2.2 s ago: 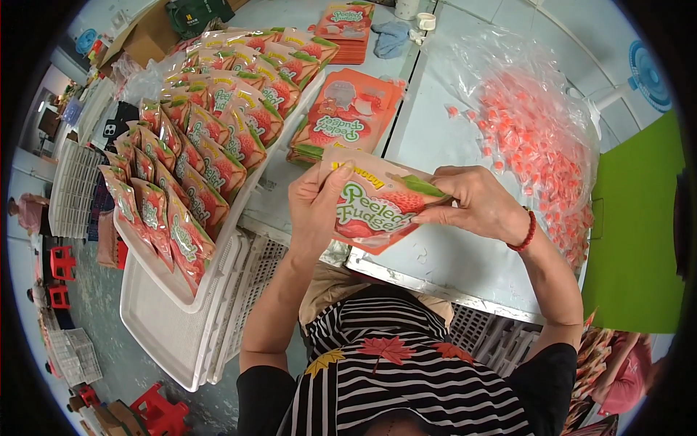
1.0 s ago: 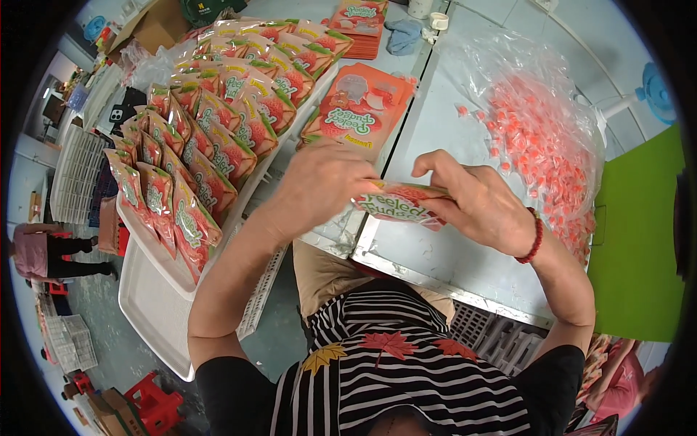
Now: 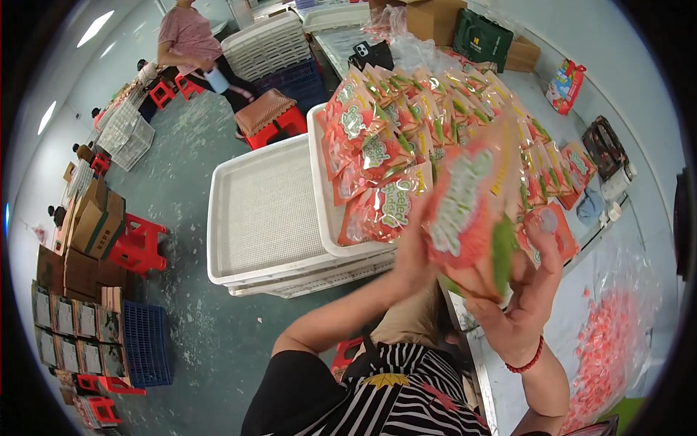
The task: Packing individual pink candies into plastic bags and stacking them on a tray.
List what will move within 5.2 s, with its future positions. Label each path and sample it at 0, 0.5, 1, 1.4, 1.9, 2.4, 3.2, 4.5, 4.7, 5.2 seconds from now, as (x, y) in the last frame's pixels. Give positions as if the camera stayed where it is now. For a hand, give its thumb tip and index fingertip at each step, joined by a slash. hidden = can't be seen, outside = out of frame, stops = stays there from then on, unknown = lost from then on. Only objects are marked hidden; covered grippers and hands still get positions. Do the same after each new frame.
pink Peeled Fudge pouch: (470, 213) (326, 113) (334, 107) stops
pink Peeled Fudge pouch: (553, 234) (553, 234) (553, 234) (553, 234) (553, 234) (541, 244) (557, 240) (548, 233) (546, 238) (547, 246)
left hand: (447, 234)/(433, 194) (331, 133)/(311, 111) (334, 120)/(321, 107) (341, 121)/(323, 107) (431, 104)/(426, 84) (508, 253)/(526, 247) (538, 263)/(549, 253) (544, 263)/(554, 250) (540, 277)/(559, 264) (543, 270)/(551, 264)
right hand: (470, 288)/(524, 227) (520, 297)/(531, 278) (506, 309)/(516, 295) (495, 323)/(503, 312) (489, 338)/(503, 326) (488, 336)/(504, 325) (497, 333)/(510, 323) (547, 264)/(540, 266) (548, 270)/(545, 272) (546, 268)/(537, 276)

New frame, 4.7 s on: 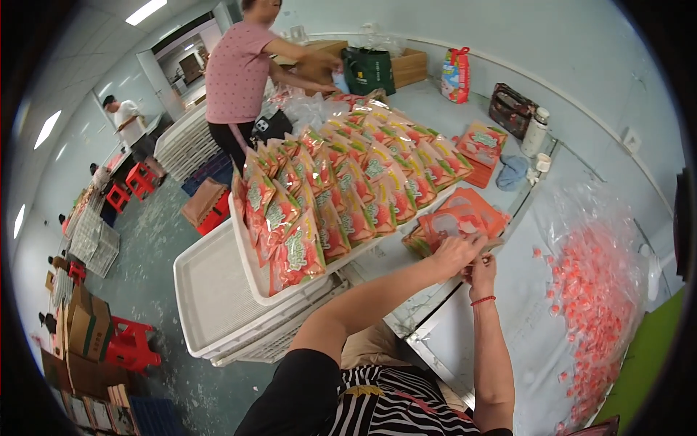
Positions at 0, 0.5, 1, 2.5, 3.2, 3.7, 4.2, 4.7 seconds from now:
pink Peeled Fudge pouch: (462, 221) (463, 228) (473, 220) (467, 317) (450, 303) (436, 304) (435, 297) (439, 291)
bunch of wrapped pink candies: hidden hidden hidden hidden (551, 276) (526, 307) (505, 315) (505, 315)
left hand: (469, 259)/(481, 238) (468, 251)/(473, 242) (477, 241)/(483, 231) (476, 340)/(506, 312) (438, 315)/(456, 275) (436, 320)/(448, 280) (442, 319)/(444, 271) (429, 309)/(438, 268)
right hand: (477, 249)/(477, 252) (473, 248)/(470, 259) (486, 245)/(505, 245) (463, 320)/(459, 310) (528, 285)/(543, 276) (518, 313)/(530, 303) (537, 315)/(545, 305) (539, 318)/(542, 310)

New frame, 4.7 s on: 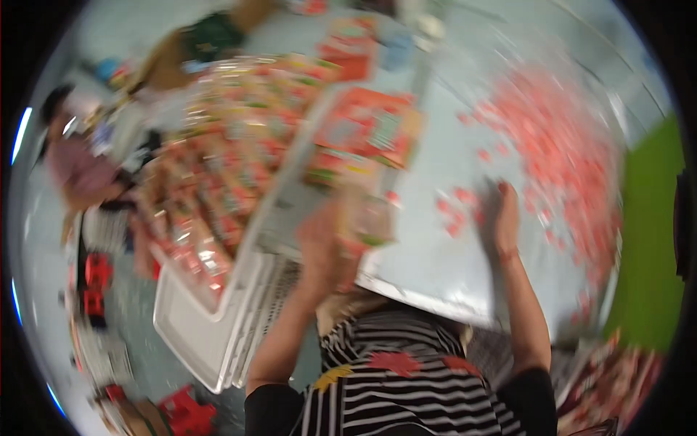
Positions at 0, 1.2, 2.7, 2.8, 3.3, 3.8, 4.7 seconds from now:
pink Peeled Fudge pouch: (359, 223) (335, 225) (327, 227) (326, 222) (322, 219) (328, 220) (326, 226)
bunch of wrapped pink candies: (457, 209) (411, 207) (416, 215) stops
left hand: (362, 245)/(341, 200) (343, 242)/(314, 201) (337, 238)/(306, 199) (337, 237)/(304, 198) (336, 235)/(301, 196) (341, 234)/(306, 194) (341, 240)/(306, 199)
right hand: (503, 196)/(503, 184) (407, 215)/(422, 190) (480, 188)/(496, 170) (469, 188)/(482, 170) (466, 155)/(473, 140) (508, 150)/(506, 139) (459, 170)/(462, 150)

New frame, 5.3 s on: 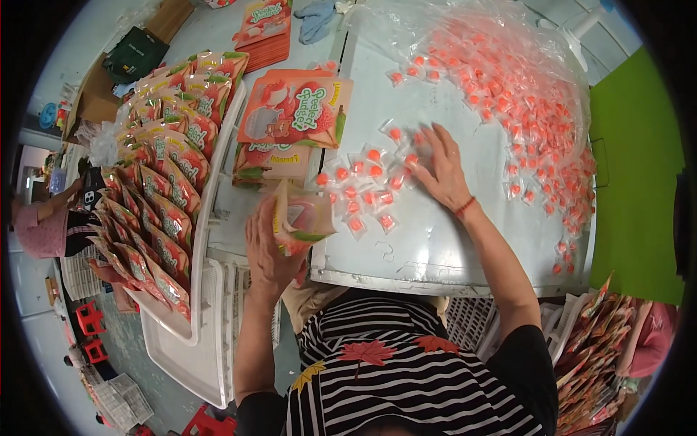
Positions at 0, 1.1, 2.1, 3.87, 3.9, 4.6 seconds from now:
pink Peeled Fudge pouch: (298, 223) (317, 187) (282, 173) (325, 181) (326, 179) (250, 176)
bunch of wrapped pink candies: (372, 182) (373, 193) (357, 195) (351, 161) (351, 162) (398, 184)
left hand: (307, 240)/(269, 199) (346, 210)/(312, 148) (317, 196)/(249, 151) (360, 203)/(324, 136) (360, 203)/(324, 135) (297, 197)/(230, 157)
right hand: (412, 168)/(423, 131) (374, 181)/(386, 182) (362, 183)/(375, 148) (348, 127)/(338, 122) (348, 120)/(336, 116) (387, 193)/(403, 155)

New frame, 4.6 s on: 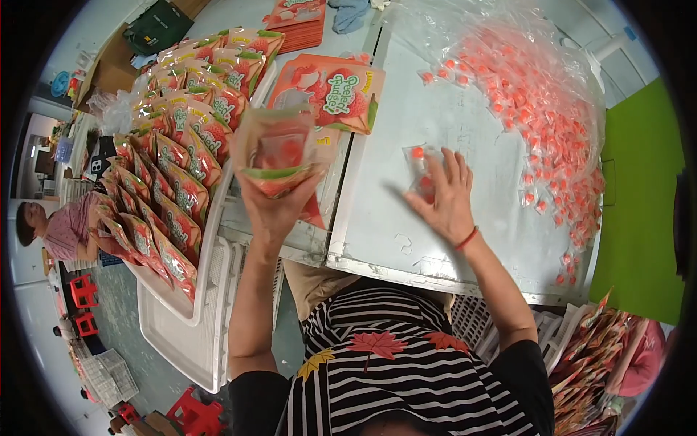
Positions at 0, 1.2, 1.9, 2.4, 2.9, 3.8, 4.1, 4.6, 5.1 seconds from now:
pink Peeled Fudge pouch: (278, 153) (359, 163) (341, 225) (345, 230) (343, 236) (352, 233) (350, 228) (340, 241) (314, 195)
bunch of wrapped pink candies: (423, 177) (369, 147) hidden hidden hidden hidden hidden hidden hidden
left hand: (324, 178)/(258, 131) (385, 187)/(335, 124) (339, 183)/(350, 175) (357, 194)/(363, 181) (346, 193)/(354, 185) (362, 215)/(346, 201) (353, 209)/(336, 203) (338, 216)/(329, 209) (288, 178)/(244, 139)
right hand: (410, 185)/(429, 149) (382, 132)/(378, 132) (381, 230)/(393, 201) (386, 245)/(390, 219) (396, 228)/(393, 215) (373, 211)/(365, 171) (386, 207)/(386, 191) (381, 218)/(386, 203) (373, 187)/(380, 175)

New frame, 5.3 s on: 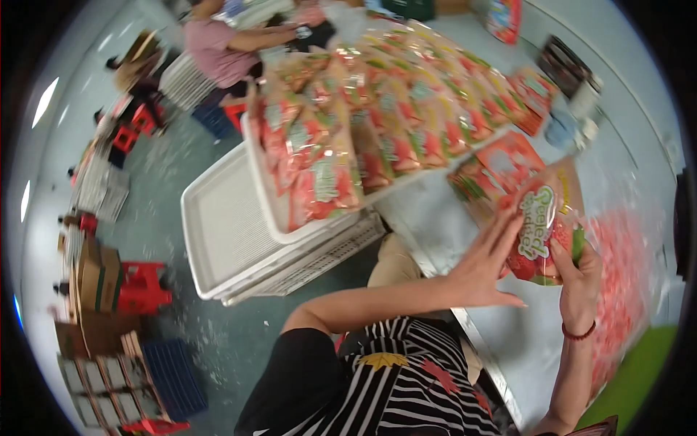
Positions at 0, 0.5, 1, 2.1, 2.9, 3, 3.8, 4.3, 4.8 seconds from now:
pink Peeled Fudge pouch: (541, 223) (260, 142) (262, 118) (318, 91) (318, 91) (318, 91) hidden hidden hidden
pink Peeled Fudge pouch: (510, 163) (510, 163) (510, 163) (510, 163) (528, 171) (526, 172) (513, 218) (510, 216) (497, 225)
left hand: (517, 286)/(519, 211) (310, 172)/(277, 153) (285, 141)/(254, 129) (492, 212)/(496, 193) (514, 198)/(529, 185) (537, 211)/(546, 191) (488, 255)/(502, 247) (507, 265)/(505, 259) (506, 268)/(499, 260)
right hand: (554, 243)/(551, 236) (480, 214)/(465, 212) (493, 231)/(485, 229) (500, 281)/(495, 279) (496, 283)/(495, 278) (495, 283)/(495, 278) (529, 255)/(513, 253) (523, 264)/(508, 265) (517, 271)/(505, 278)

